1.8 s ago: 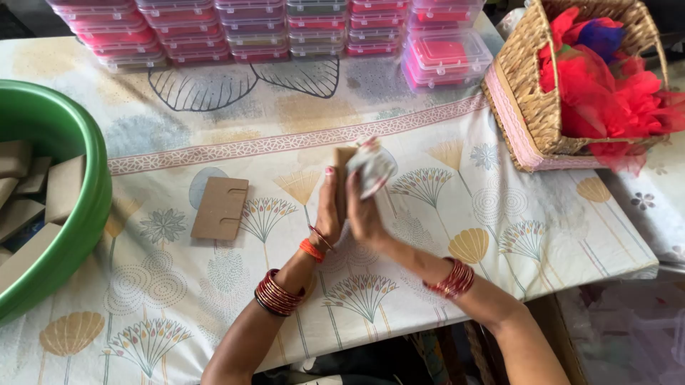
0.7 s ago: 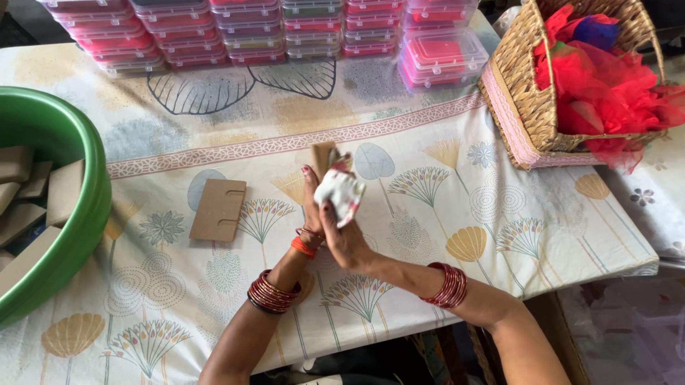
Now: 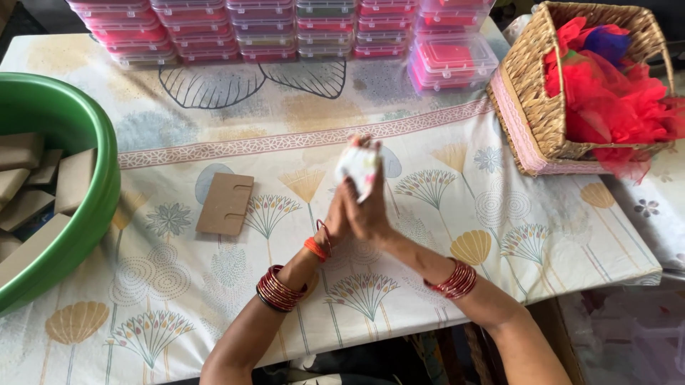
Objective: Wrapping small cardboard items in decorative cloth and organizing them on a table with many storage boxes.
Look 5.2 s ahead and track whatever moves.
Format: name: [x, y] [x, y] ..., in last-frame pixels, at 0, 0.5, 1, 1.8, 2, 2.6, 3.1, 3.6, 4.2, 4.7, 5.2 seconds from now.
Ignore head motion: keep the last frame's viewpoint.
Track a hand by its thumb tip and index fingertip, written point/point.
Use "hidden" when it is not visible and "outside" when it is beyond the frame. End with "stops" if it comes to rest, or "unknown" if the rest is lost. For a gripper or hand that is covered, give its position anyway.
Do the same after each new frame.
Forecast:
small brown cardboard box: [343, 178] [347, 180] [343, 184] [368, 194] [339, 175] [342, 175] [351, 181] [350, 183] [340, 183] [327, 175] [336, 183]
white floral cloth: [359, 169] [336, 192] [344, 199] [405, 146] [341, 198] [346, 188] [378, 158] [382, 157] [373, 157] [365, 176] [349, 189]
left hand: [342, 183]/[359, 165] [327, 180]/[352, 170] [329, 180]/[346, 161] [351, 183]/[372, 180] [329, 186]/[334, 166] [327, 176]/[349, 168] [344, 180]/[344, 167] [342, 179]/[326, 157] [339, 182]/[320, 156] [316, 174]/[307, 158] [328, 186]/[335, 163]
right hand: [340, 178]/[363, 146] [320, 206]/[334, 167] [328, 212]/[338, 187] [393, 156]/[380, 156] [332, 206]/[337, 178] [330, 199]/[341, 168] [393, 144]/[373, 152] [380, 154]/[367, 156] [363, 163]/[353, 165] [353, 182]/[354, 164] [336, 201]/[338, 178]

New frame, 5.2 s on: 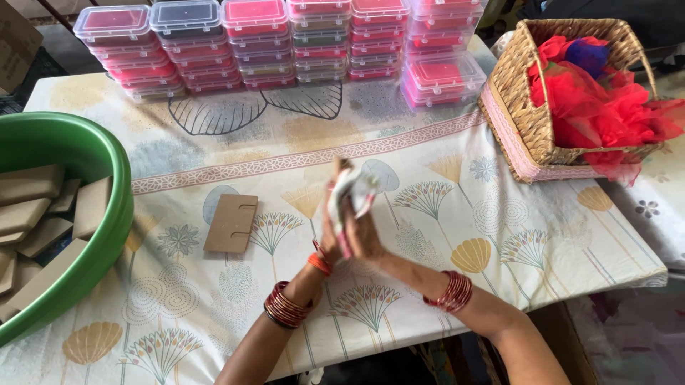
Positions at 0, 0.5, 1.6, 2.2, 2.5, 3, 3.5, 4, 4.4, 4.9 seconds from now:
small brown cardboard box: [339, 188] [345, 184] [358, 189] [365, 192] [337, 184] [344, 188] [353, 186] [353, 185] hidden hidden
white floral cloth: [352, 194] [357, 186] [375, 167] [394, 157] [346, 202] [355, 200] [358, 201] [346, 204] [365, 186] [366, 182]
left hand: [332, 191]/[339, 170] [329, 192]/[350, 177] [343, 195]/[361, 179] [351, 192]/[358, 171] [326, 193]/[329, 167] [336, 198]/[341, 170] [350, 200]/[352, 176] [354, 198]/[349, 182] [348, 194]/[361, 175] [348, 194]/[367, 181]
right hand: [340, 206]/[342, 184] [343, 195]/[341, 186] [359, 176]/[356, 159] [367, 176]/[371, 158] [332, 215]/[336, 193] [337, 216]/[343, 189] [344, 211]/[350, 186] [334, 213]/[349, 179] [366, 182]/[365, 171] [346, 187]/[357, 168]

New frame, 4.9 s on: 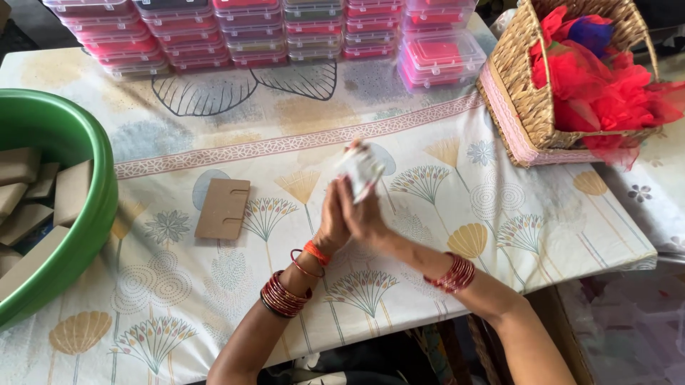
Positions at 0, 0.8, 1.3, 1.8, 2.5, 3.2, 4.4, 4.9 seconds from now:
small brown cardboard box: hidden [356, 184] [351, 184] [355, 188] [354, 187] [339, 175] [353, 183] [350, 185]
white floral cloth: [360, 171] [379, 152] [379, 149] [379, 148] [378, 162] [333, 198] [378, 146] [370, 150]
left hand: [341, 183]/[360, 169] [340, 182]/[359, 174] [334, 182]/[356, 178] [337, 182]/[361, 181] [341, 181]/[363, 178] [326, 188]/[338, 171] [334, 178]/[356, 172] [332, 179]/[352, 169]
right hand: [339, 176]/[351, 156] [365, 151]/[368, 134] [360, 151]/[351, 155] [360, 157]/[373, 136] [358, 164]/[358, 152] [319, 202]/[318, 181] [356, 155]/[362, 142] [353, 159]/[366, 138]

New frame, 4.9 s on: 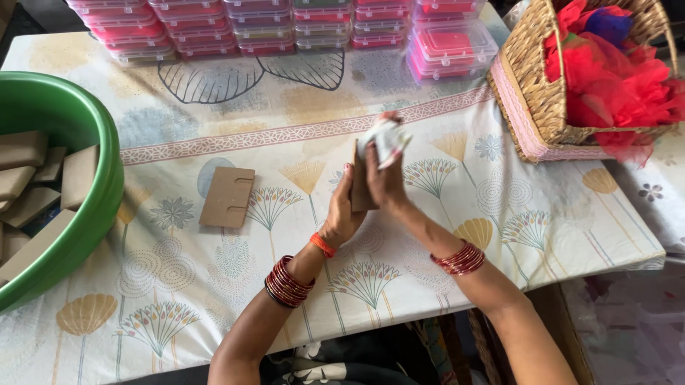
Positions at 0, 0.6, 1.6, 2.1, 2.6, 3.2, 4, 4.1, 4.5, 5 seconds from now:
white floral cloth: [384, 141] [387, 142] [386, 140] [384, 136] [382, 137] [387, 140] [352, 158] [388, 133] [361, 154] [353, 165]
left hand: [344, 170]/[365, 160] [344, 165]/[368, 158] [342, 166]/[364, 158] [335, 162]/[359, 154] [340, 159]/[365, 161] [342, 159]/[367, 154] [334, 162]/[359, 148] [346, 166]/[367, 162] [320, 165]/[342, 139] [344, 163]/[369, 159]
right hand: [367, 150]/[380, 129] [377, 144]/[396, 118] [369, 147]/[386, 119] [372, 143]/[378, 117] [361, 150]/[360, 131] [371, 143]/[386, 114] [332, 173]/[346, 135] [364, 141]/[384, 119] [365, 142]/[370, 123] [334, 181]/[342, 143]

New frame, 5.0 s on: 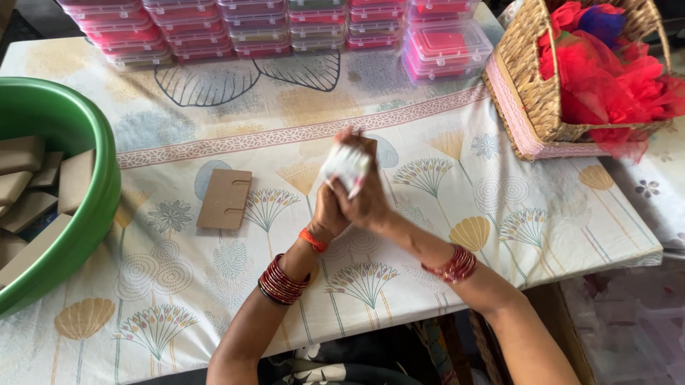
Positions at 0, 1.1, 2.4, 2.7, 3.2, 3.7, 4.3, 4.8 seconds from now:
small brown cardboard box: [359, 169] [356, 177] [348, 169] [350, 172] [349, 175] [346, 177] [332, 167] [331, 167]
white floral cloth: [346, 168] [384, 135] [344, 172] [356, 166] [353, 159] [363, 152] [333, 186] [330, 191]
left hand: [337, 166]/[362, 162] [337, 173]/[357, 167] [322, 175]/[339, 152] [331, 170]/[351, 155] [336, 175]/[352, 161] [332, 167]/[354, 160] [316, 166]/[335, 154] [309, 166]/[335, 158]
right hand: [327, 184]/[334, 146] [363, 144]/[382, 114] [324, 187]/[344, 144] [340, 170]/[360, 144] [339, 165]/[364, 130] [344, 157]/[352, 136] [323, 194]/[322, 173] [318, 202]/[318, 173]

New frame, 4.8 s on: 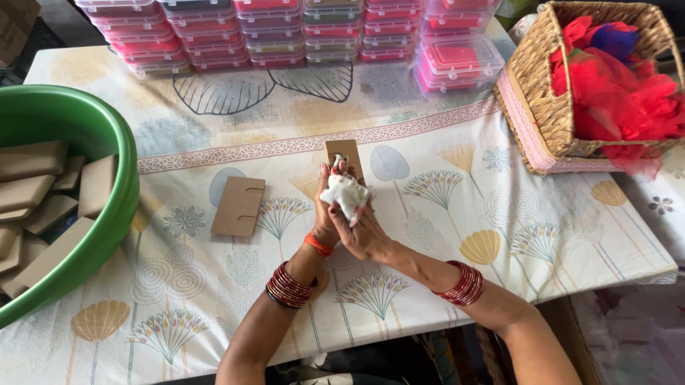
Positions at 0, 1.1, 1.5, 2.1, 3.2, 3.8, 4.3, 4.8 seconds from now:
small brown cardboard box: [346, 171] [360, 183] [352, 178] [351, 178] [367, 186] [368, 186] [362, 184] [322, 169]
white floral cloth: [346, 195] [372, 176] [354, 198] [359, 182] [389, 152] [397, 153] [384, 151] [352, 160]
left hand: [324, 170]/[350, 162] [342, 175]/[371, 169] [331, 175]/[362, 168] [331, 171]/[364, 165] [347, 171]/[372, 167] [361, 179]/[366, 164] [356, 179]/[358, 165] [319, 166]/[301, 153]
right hand: [334, 206]/[334, 177] [354, 189]/[357, 168] [340, 216]/[343, 183] [345, 197]/[342, 174] [368, 169]/[367, 146] [383, 160]/[377, 150] [382, 158]/[371, 158] [367, 172]/[357, 150]

